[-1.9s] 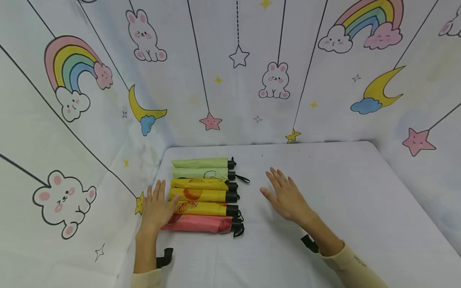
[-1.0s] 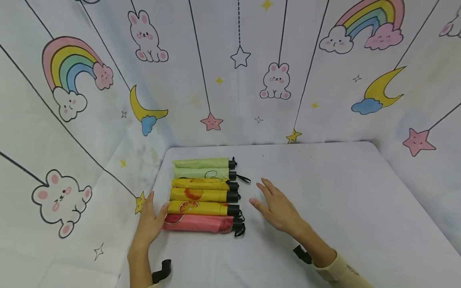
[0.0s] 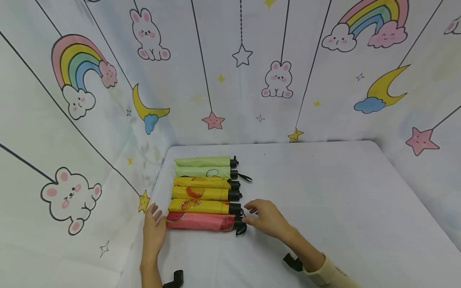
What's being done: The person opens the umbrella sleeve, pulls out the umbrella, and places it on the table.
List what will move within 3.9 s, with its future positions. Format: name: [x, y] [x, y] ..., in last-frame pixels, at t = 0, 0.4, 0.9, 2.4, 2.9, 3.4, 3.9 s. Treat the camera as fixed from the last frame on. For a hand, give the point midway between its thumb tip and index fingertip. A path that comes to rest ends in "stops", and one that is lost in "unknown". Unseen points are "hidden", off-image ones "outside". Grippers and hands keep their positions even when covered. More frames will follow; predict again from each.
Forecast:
black and pink folded umbrella: [239, 225] [239, 225] [238, 223] [236, 219] [235, 219] [234, 218] [235, 216]
right hand: [245, 216] [242, 220] [240, 225] [237, 220] [237, 220] [239, 218] [246, 215]

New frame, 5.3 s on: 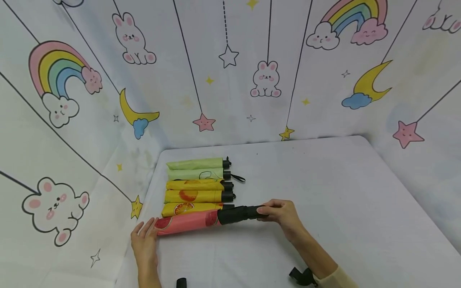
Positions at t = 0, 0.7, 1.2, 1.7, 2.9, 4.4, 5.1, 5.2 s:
black and pink folded umbrella: [232, 215] [235, 215] [241, 216] [250, 216] [265, 219] [266, 243] stops
left hand: [147, 225] [148, 225] [145, 225] [144, 225] [144, 225] [145, 226] [146, 213] [147, 211]
right hand: [260, 211] [268, 211] [276, 211] [285, 211] [310, 217] [303, 242] [280, 216] [277, 213]

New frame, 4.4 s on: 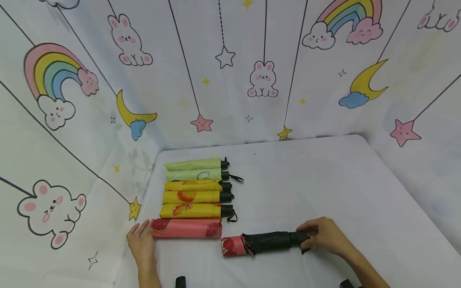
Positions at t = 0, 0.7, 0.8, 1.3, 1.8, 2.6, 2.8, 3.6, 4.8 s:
left hand: [143, 228] [144, 215] [144, 213] [149, 208] [151, 208] [153, 210] stops
right hand: [301, 241] [278, 216] [275, 213] [258, 205] [242, 202] [232, 210] [231, 212] [229, 212] [225, 207]

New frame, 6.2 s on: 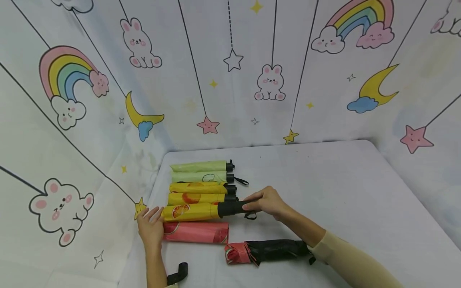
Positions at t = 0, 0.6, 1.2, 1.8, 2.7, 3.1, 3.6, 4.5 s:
black and yellow folded umbrella: [229, 208] [231, 208] [235, 207] [242, 210] [251, 213] [257, 214] [265, 218] [269, 227]
right hand: [244, 205] [254, 204] [267, 202] [274, 204] [288, 208] [293, 209] [303, 215] [303, 223]

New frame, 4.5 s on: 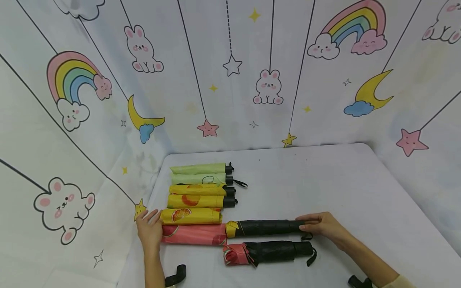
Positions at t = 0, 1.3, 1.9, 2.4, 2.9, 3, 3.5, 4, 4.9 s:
black and yellow folded umbrella: [229, 202] [229, 202] [229, 202] [229, 202] [228, 201] [228, 201] [228, 203] [225, 202] [222, 196]
left hand: [153, 215] [154, 201] [157, 198] [161, 197] [162, 197] [162, 198] [161, 199] [159, 201] [157, 204]
right hand: [301, 225] [266, 203] [247, 197] [236, 198] [233, 202] [233, 202] [233, 203] [230, 203] [225, 195]

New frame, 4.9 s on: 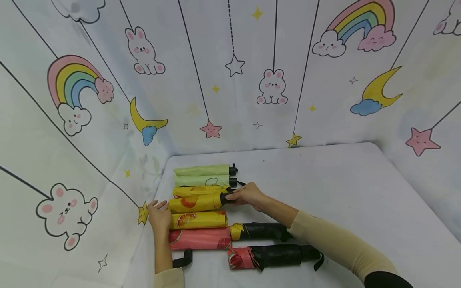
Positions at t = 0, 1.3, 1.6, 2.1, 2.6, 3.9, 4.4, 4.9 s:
right hand: [229, 197] [229, 197] [229, 197] [229, 197] [231, 196] [240, 195] [243, 195] [246, 194]

